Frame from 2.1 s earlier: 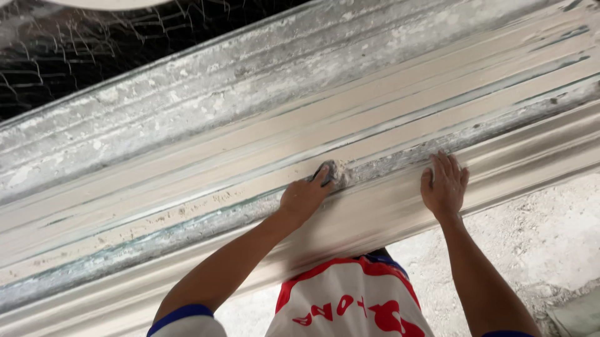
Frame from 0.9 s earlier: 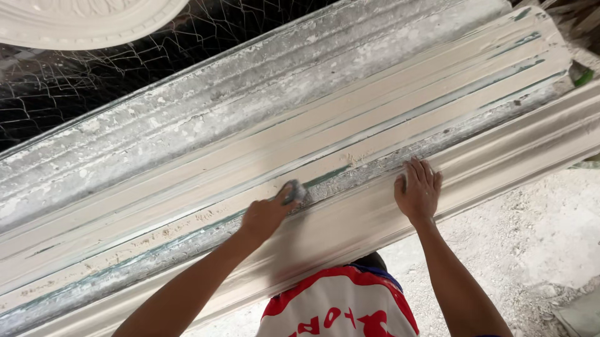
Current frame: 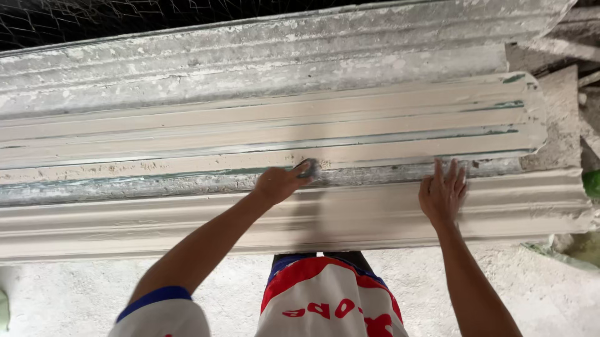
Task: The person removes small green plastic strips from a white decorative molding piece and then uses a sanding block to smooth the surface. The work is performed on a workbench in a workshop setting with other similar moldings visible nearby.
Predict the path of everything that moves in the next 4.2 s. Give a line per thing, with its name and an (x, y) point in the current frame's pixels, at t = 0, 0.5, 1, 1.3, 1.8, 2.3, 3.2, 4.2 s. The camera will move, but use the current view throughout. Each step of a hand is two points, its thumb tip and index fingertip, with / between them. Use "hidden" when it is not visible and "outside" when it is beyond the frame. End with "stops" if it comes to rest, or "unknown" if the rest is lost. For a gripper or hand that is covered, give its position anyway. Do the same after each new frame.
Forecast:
small metal scraper with dark handle: (306, 169) (315, 167) (335, 166) (325, 174) (318, 168) (347, 169) (430, 161) (283, 188)
left hand: (285, 180)/(308, 178) (294, 179)/(317, 177) (315, 181)/(336, 179) (310, 184)/(329, 181) (307, 180)/(328, 178) (330, 180)/(353, 179) (410, 178)/(428, 172) (293, 194)/(295, 182)
right hand: (428, 176)/(439, 157) (430, 172)/(443, 153) (438, 175)/(451, 154) (440, 180)/(454, 161) (438, 175)/(454, 155) (438, 174)/(450, 153) (495, 172)/(510, 151) (491, 185)/(502, 166)

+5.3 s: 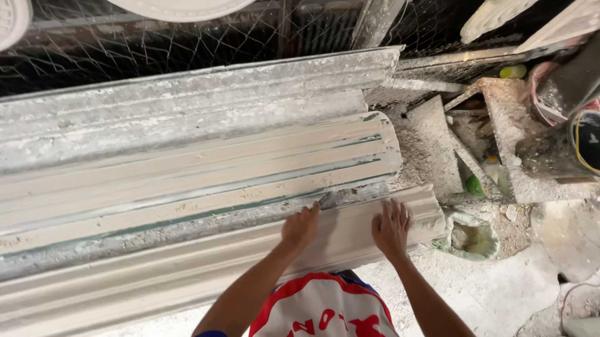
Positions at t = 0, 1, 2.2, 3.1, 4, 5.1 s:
small metal scraper with dark handle: (323, 200) (384, 191) (297, 203) (292, 205) (363, 195) (391, 174)
left hand: (314, 216)/(315, 202) (386, 205)/(385, 190) (283, 217)/(309, 211) (281, 216)/(307, 212) (358, 205)/(370, 202) (398, 203)/(396, 179)
right hand: (377, 215)/(384, 199) (410, 195)/(413, 179) (406, 197)/(406, 188) (405, 196)/(408, 180) (401, 202)/(402, 189) (401, 206)/(400, 194)

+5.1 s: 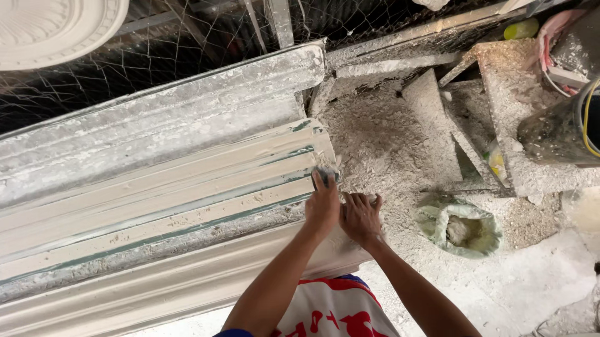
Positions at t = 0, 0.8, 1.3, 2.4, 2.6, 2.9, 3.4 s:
small metal scraper with dark handle: (324, 176) (321, 164) (322, 159) (320, 133) (347, 178) (344, 197) (334, 164)
left hand: (334, 207)/(331, 181) (329, 178)/(324, 158) (330, 167)/(324, 150) (329, 152)/(330, 133) (346, 190)/(344, 174) (320, 200)/(320, 183) (329, 168)/(330, 153)
right hand: (345, 208)/(347, 194) (337, 186)/(342, 168) (337, 188)/(341, 168) (351, 188)/(349, 179) (357, 201)/(347, 194) (346, 216)/(352, 196) (333, 180)/(336, 163)

